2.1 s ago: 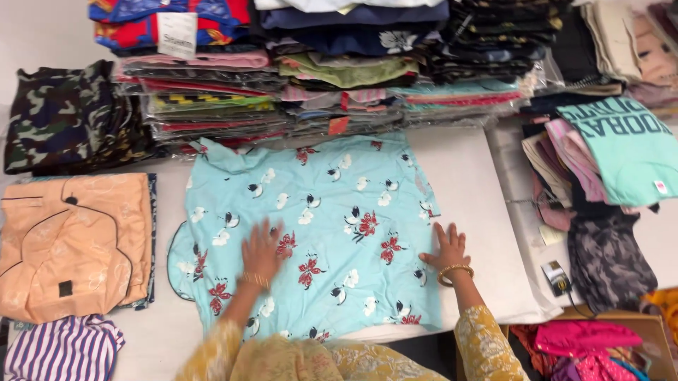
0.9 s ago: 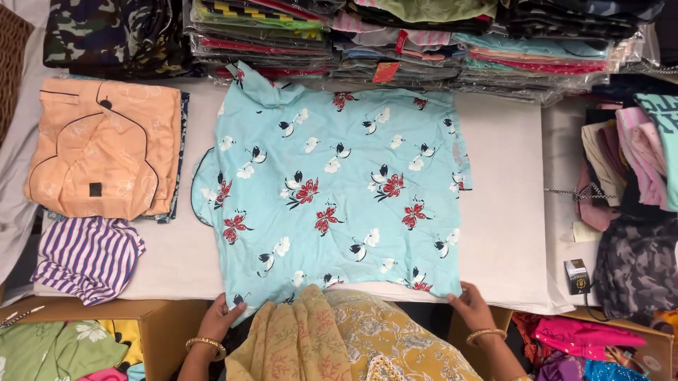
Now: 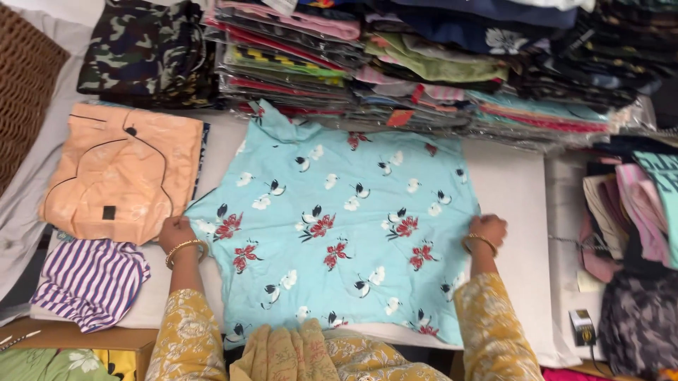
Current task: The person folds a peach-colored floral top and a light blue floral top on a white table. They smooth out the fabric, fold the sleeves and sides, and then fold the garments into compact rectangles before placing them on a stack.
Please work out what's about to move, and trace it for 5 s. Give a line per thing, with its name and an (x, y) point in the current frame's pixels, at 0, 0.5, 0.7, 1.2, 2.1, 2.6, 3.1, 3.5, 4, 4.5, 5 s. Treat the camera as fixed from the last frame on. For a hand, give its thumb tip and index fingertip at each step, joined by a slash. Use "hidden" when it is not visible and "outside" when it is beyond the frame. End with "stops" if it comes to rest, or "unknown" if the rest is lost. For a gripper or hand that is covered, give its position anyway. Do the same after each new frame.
light blue floral top: (339, 228) (343, 229) (350, 223) (342, 223) (342, 223) (342, 223) (340, 219) (348, 204) (349, 199) (349, 199) (347, 205)
left hand: (184, 217)/(181, 219) (240, 167)/(229, 152) (256, 147)/(247, 139) (311, 179)/(299, 154) (265, 239)/(254, 215) (249, 293)/(234, 270) (244, 329)/(230, 318) (228, 231)/(223, 218) (189, 261)/(190, 250) (235, 249)/(227, 240) (243, 259)/(238, 247)
right hand: (473, 215)/(480, 218) (449, 166)/(470, 152) (459, 156)/(467, 148) (409, 184)/(420, 166) (439, 232)/(455, 216) (445, 306)/(461, 290) (455, 328)/(463, 324) (478, 257)/(479, 244) (481, 278)/(483, 270) (468, 264)/(469, 263) (466, 271)/(479, 261)

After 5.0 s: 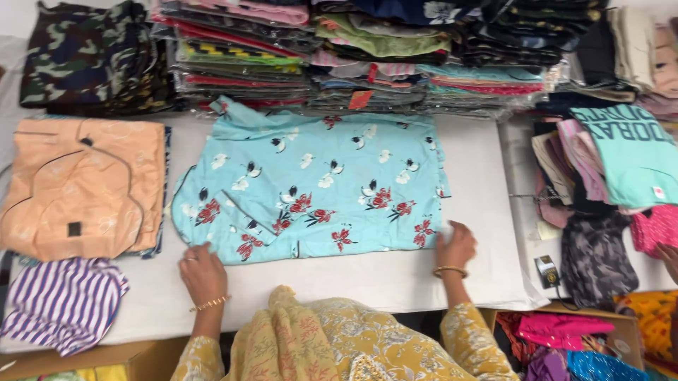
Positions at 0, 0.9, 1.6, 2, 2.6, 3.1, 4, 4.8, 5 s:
light blue floral top: (316, 188) (316, 190) (321, 183) (323, 185) (323, 185) (323, 185) (323, 185) (331, 195) (328, 205)
left hand: (220, 256)/(213, 245) (281, 258)/(272, 235) (278, 250)/(270, 225) (275, 223)/(267, 199) (267, 226)/(260, 200) (261, 222)/(254, 198) (251, 149)/(238, 133) (209, 196)/(209, 188) (210, 223)/(213, 218)
right hand: (436, 235)/(446, 225) (388, 219)/(401, 201) (298, 165)/(304, 163) (301, 190)/(302, 167) (387, 212)/(396, 192) (442, 220)/(457, 204) (437, 145)/(450, 129) (445, 173)/(445, 169) (436, 195)/(435, 188)

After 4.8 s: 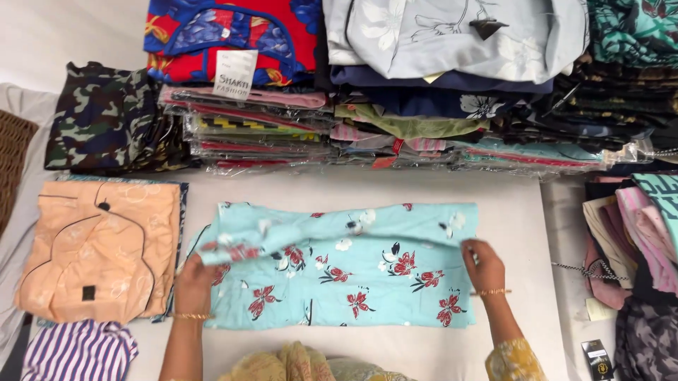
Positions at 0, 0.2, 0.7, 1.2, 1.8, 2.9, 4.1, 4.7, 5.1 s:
light blue floral top: (339, 262) (336, 270) (333, 268) (333, 266) (330, 273) (320, 271) stops
left hand: (213, 261)/(214, 252) (215, 283)/(218, 278) (228, 279)/(228, 261) (254, 267)/(258, 255) (241, 283)/(240, 276) (267, 288)/(254, 266) (251, 223)/(230, 207) (367, 295)/(373, 277) (440, 327)/(451, 319)
right hand: (465, 248)/(465, 244) (455, 269)/(453, 261) (455, 261)/(454, 256) (444, 269)/(445, 259) (445, 268)/(448, 256) (453, 269)/(452, 255) (441, 234)/(450, 216) (465, 232)/(470, 218) (449, 235)/(457, 227)

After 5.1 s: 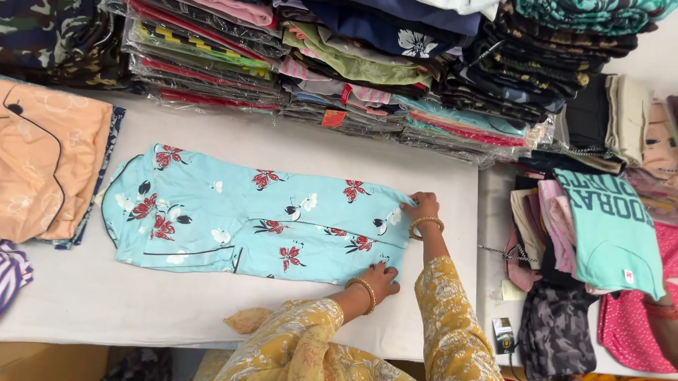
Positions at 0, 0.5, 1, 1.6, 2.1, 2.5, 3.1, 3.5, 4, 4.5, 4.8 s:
light blue floral top: (263, 219) (239, 221) (228, 225) (246, 223) (249, 221) (247, 219) stops
left hand: (381, 292)/(392, 286) (322, 277)/(315, 263) (315, 267)/(316, 257) (342, 256)/(341, 253) (346, 264)/(342, 246) (346, 260)/(353, 251) (324, 243)/(315, 237) (331, 267)/(325, 257) (306, 239)/(300, 226) (327, 244)/(319, 240) (321, 254)/(320, 250)
right hand: (402, 205)/(411, 199) (349, 185)/(356, 178) (352, 195)/(349, 192) (351, 269)/(353, 261) (347, 271)/(352, 258) (355, 267)/(356, 258) (354, 267)/(355, 259) (347, 287)/(349, 274) (345, 288)/(346, 274) stops

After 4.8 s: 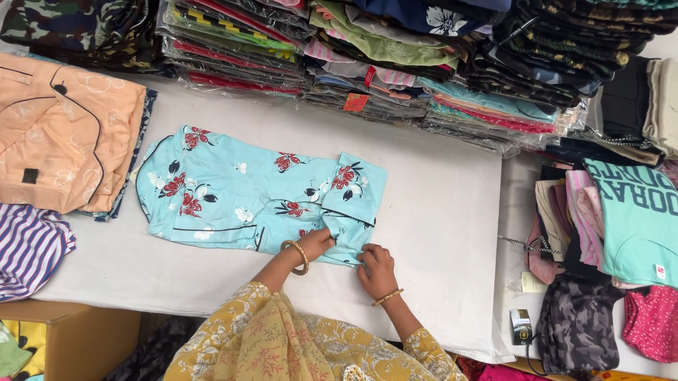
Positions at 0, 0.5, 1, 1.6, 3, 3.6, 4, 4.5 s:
light blue floral top: (263, 197) (263, 198) (258, 200) (250, 197) (231, 195) (225, 169) (299, 189) (326, 197)
left hand: (336, 238)/(335, 234) (324, 249)/(316, 229) (348, 265)/(356, 248) (362, 273)/(373, 265) (183, 228)/(174, 222) (175, 210)/(164, 205) (223, 150)/(223, 140) (259, 231)/(268, 229)
right hand: (361, 268)/(360, 260) (361, 268)/(360, 261) (371, 196)/(373, 182) (354, 171)/(352, 161) (212, 136)/(209, 130) (293, 134)/(294, 121) (380, 165)/(382, 152) (376, 249)/(374, 240)

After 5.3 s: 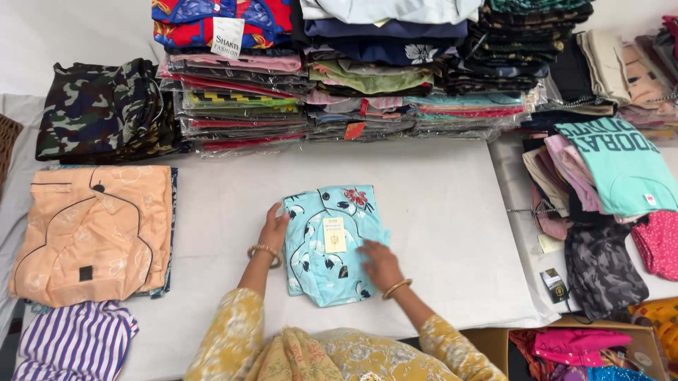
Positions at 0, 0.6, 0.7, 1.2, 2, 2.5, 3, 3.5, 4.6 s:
left hand: (287, 216)/(278, 205) (282, 194)/(283, 187) (286, 196)/(286, 187) (296, 204)/(286, 180) (289, 241)/(284, 235) (289, 242)/(282, 240) (287, 243)/(283, 243) (283, 242)/(281, 242) (292, 244)/(287, 238)
right hand: (366, 264)/(361, 248) (373, 229)/(372, 222) (373, 206)/(375, 203) (374, 186)/(375, 188) (382, 237)/(385, 236) (379, 233)/(384, 235) (385, 231)/(385, 234) stops

